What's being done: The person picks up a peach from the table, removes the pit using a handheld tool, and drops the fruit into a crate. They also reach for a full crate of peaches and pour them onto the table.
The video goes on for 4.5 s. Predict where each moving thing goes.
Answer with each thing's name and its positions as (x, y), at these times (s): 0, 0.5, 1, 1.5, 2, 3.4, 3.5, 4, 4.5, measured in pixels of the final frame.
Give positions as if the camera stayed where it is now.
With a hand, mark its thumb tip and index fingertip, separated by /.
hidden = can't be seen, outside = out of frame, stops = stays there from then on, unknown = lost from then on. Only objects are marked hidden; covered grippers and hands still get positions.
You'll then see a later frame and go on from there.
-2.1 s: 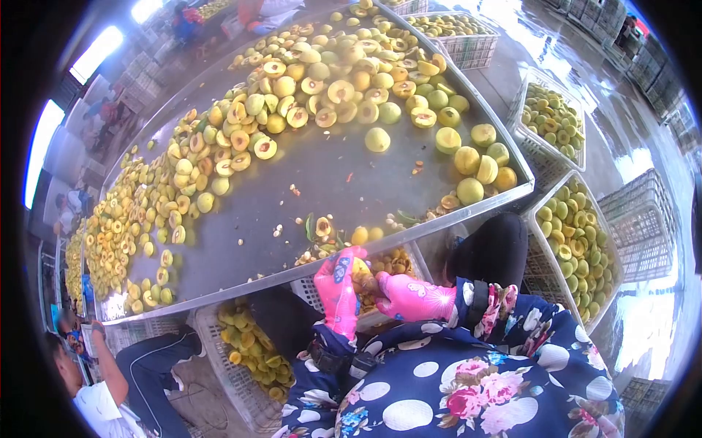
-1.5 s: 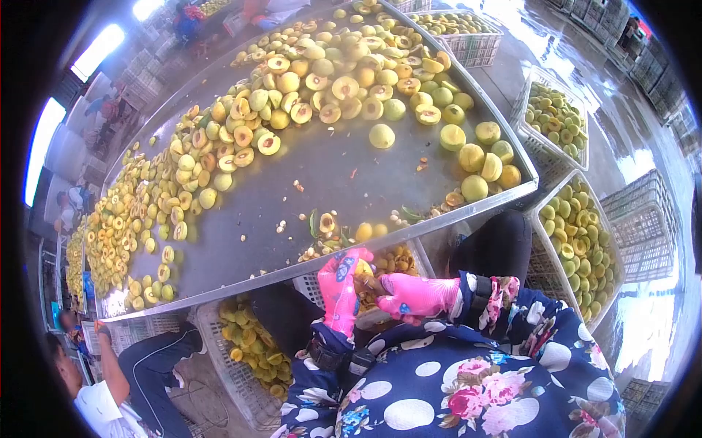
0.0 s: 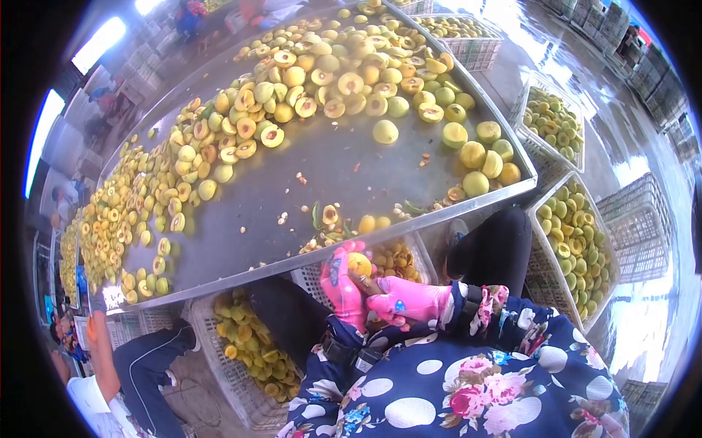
wooden-handled pitting tool: (367, 285) (375, 287) (372, 286) (379, 274) (362, 267) (395, 277) (393, 283) (399, 196) (407, 216)
yellow peach half: (358, 265) (365, 268) (364, 270) (329, 286) (353, 279) hidden hidden hidden hidden
yellow-green peach half: hidden hidden hidden hidden hidden (267, 126) (271, 128) (368, 197) (387, 223)
yellow-green peach half: (272, 136) (272, 136) (272, 136) (272, 136) (272, 136) (280, 132) (287, 135) (332, 165) (332, 165)
left hand: (340, 251)/(350, 245) (353, 251)/(363, 248) (347, 256)/(355, 251) (307, 274)/(328, 264) (347, 274)/(358, 267) (286, 127)/(274, 125) (290, 129)/(280, 124) (362, 201)/(365, 182) (387, 228)/(390, 213)
right hand: (369, 303)/(384, 313) (379, 304)/(384, 309) (386, 298)/(387, 286) (374, 292)/(385, 273) (362, 292)/(372, 273) (398, 289)/(405, 288) (397, 294)/(402, 292) (377, 219)/(386, 191) (391, 235)/(400, 216)

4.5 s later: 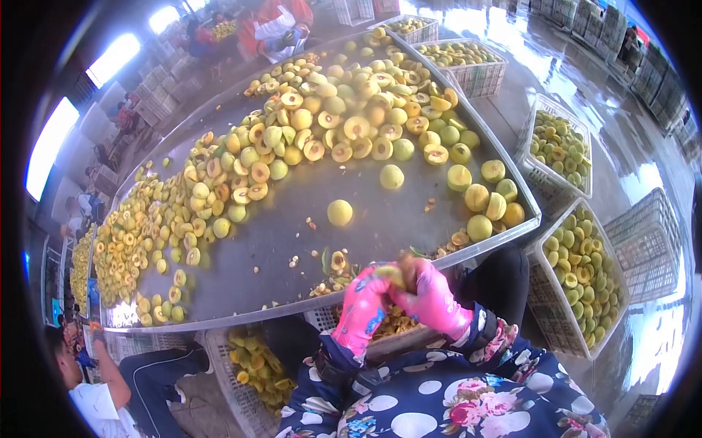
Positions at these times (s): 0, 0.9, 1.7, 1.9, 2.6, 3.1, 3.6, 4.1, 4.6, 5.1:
wooden-handled pitting tool: (408, 269) (400, 284) (392, 310) (391, 315) (379, 323) (400, 325) (417, 303) (383, 299) (386, 302) (385, 307)
yellow-green peach half: (389, 276) (364, 293) (376, 305) (379, 306) (375, 304) hidden hidden hidden hidden hidden
yellow-green peach half: (340, 212) (340, 212) (340, 212) (340, 212) (340, 212) (340, 212) (351, 215) (357, 287) (367, 296) (371, 299)
left hand: (389, 281)/(392, 265) (348, 277)/(362, 267) (358, 288)/(372, 276) (361, 287)/(376, 282) (359, 287)/(374, 283) (244, 320)/(228, 314) (343, 204)/(353, 202) (338, 269)/(362, 260) (345, 285)/(367, 270) (353, 286)/(367, 277)
right hand: (392, 288)/(401, 269) (394, 304)/(394, 286) (390, 333)/(393, 325) (392, 334)/(398, 324) (385, 335)/(387, 351) (402, 337)/(412, 330) (414, 318)/(419, 318) (388, 321)/(391, 304) stops

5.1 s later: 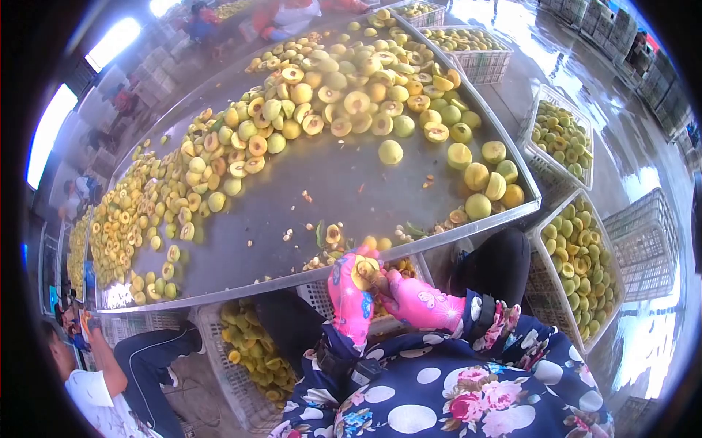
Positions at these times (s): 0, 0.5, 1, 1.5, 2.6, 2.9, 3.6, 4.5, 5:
wooden-handled pitting tool: (380, 281) (372, 284) (366, 288) (369, 297) (372, 305) (371, 303) (367, 300) (414, 281) (392, 259)
yellow-green peach half: (365, 273) (358, 273) (354, 275) (359, 284) (365, 289) (363, 288) (258, 311) hidden hidden
pale green peach half: (391, 152) (391, 152) (391, 152) (391, 152) (391, 152) (391, 152) (391, 152) (389, 156) (366, 246)
left hand: (347, 258)/(362, 249) (343, 260)/(352, 252) (338, 263)/(348, 254) (346, 270)/(356, 264) (359, 277)/(369, 275) (352, 275)/(363, 271) (260, 301)/(249, 292) (391, 151)/(392, 146) (351, 224)/(371, 222)
right hand: (383, 303)/(387, 283) (380, 303)/(381, 282) (373, 302)/(373, 298) (378, 316)/(380, 315) (376, 318)/(388, 325) (374, 319)/(395, 327) (368, 317)/(379, 325) (416, 292)/(418, 292) (395, 280)/(396, 264)

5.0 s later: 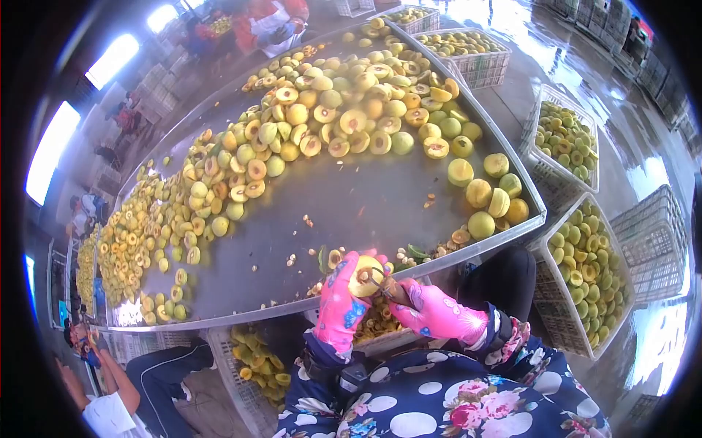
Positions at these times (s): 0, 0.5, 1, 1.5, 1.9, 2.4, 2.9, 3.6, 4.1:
wooden-handled pitting tool: (392, 289) (387, 299) (389, 306) (386, 311) (375, 316) (374, 318) (382, 320) (390, 290) (398, 328)
pale green peach half: (365, 276) (370, 295) (377, 294) (377, 295) (367, 297) (367, 299) (371, 302) (347, 307) hidden
left hand: (349, 256)/(370, 252) (356, 274)/(375, 266) (366, 276)/(382, 275) (368, 279)/(381, 278) (348, 282)/(366, 274) (349, 281)/(368, 273) (359, 282)/(376, 278) (348, 298)/(337, 277) (241, 299)/(235, 293)
right hand: (395, 310)/(395, 293) (391, 322)/(392, 306) (394, 325)/(395, 314) (391, 330)/(397, 329) (379, 330)/(394, 343) (377, 330)/(401, 343) (387, 334)/(405, 344) (394, 312)/(401, 297) (416, 343)/(417, 336)

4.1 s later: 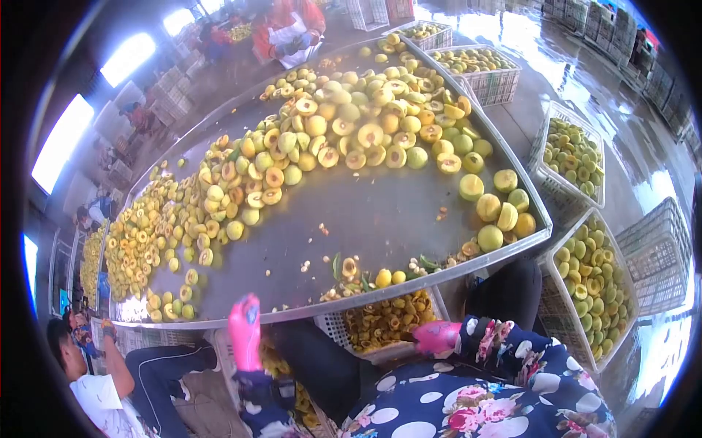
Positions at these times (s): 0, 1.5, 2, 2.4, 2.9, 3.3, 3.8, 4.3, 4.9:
wooden-handled pitting tool: (407, 336) (398, 294) (398, 302) (394, 308) (398, 320) (402, 334) (410, 324) (407, 321) (420, 272)
yellow peach half: (355, 160) (364, 275) (376, 294) (382, 297) (388, 305) (362, 306) hidden hidden hidden
yellow peach half: (395, 157) (395, 157) (395, 157) (395, 157) (395, 157) (395, 157) (395, 157) (404, 161) (387, 242)
left hand: (255, 301)/(249, 295) (346, 259)/(370, 246) (357, 278)/(379, 266) (371, 280)/(382, 278) (385, 288)/(393, 287) (350, 293)/(361, 288) (312, 246)/(306, 233) (412, 167)/(405, 153) (368, 227)/(386, 224)
right hand: (423, 351)/(425, 344) (400, 315)/(397, 299) (400, 322)/(399, 309) (401, 328)/(400, 311) (402, 336)/(413, 343) (406, 346)/(407, 355) (416, 325)/(420, 334) (415, 333)/(418, 328) (420, 291)/(417, 294)

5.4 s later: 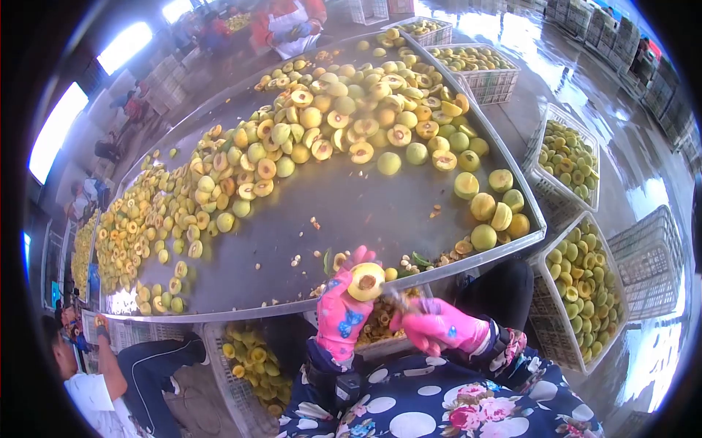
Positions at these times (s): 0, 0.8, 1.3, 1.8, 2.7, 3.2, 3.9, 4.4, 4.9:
wooden-handled pitting tool: (399, 300) (393, 309) (391, 308) (391, 318) (383, 324) (401, 319) (405, 275) (396, 288) (393, 308)
yellow peach half: (365, 281) (371, 298) (377, 297) (385, 300) hidden hidden hidden hidden hidden
yellow peach half: (361, 152) (361, 152) (361, 152) (361, 152) (361, 152) (362, 149) (360, 236) (370, 279) (367, 294)
left hand: (344, 273)/(360, 252) (353, 283)/(371, 270) (357, 283)/(373, 274) (380, 287)/(389, 286) (248, 309)/(246, 306) (357, 150)/(352, 137) (356, 225)/(367, 219) (357, 275)/(373, 258) (345, 281)/(365, 271)
right hand: (406, 321)/(398, 329) (391, 330)/(398, 323) (387, 330)/(394, 320) (394, 335)/(399, 332) (397, 342)/(404, 338) (406, 329)/(409, 324) (402, 293)/(399, 291) (394, 306)/(390, 305) (393, 327)/(394, 323)

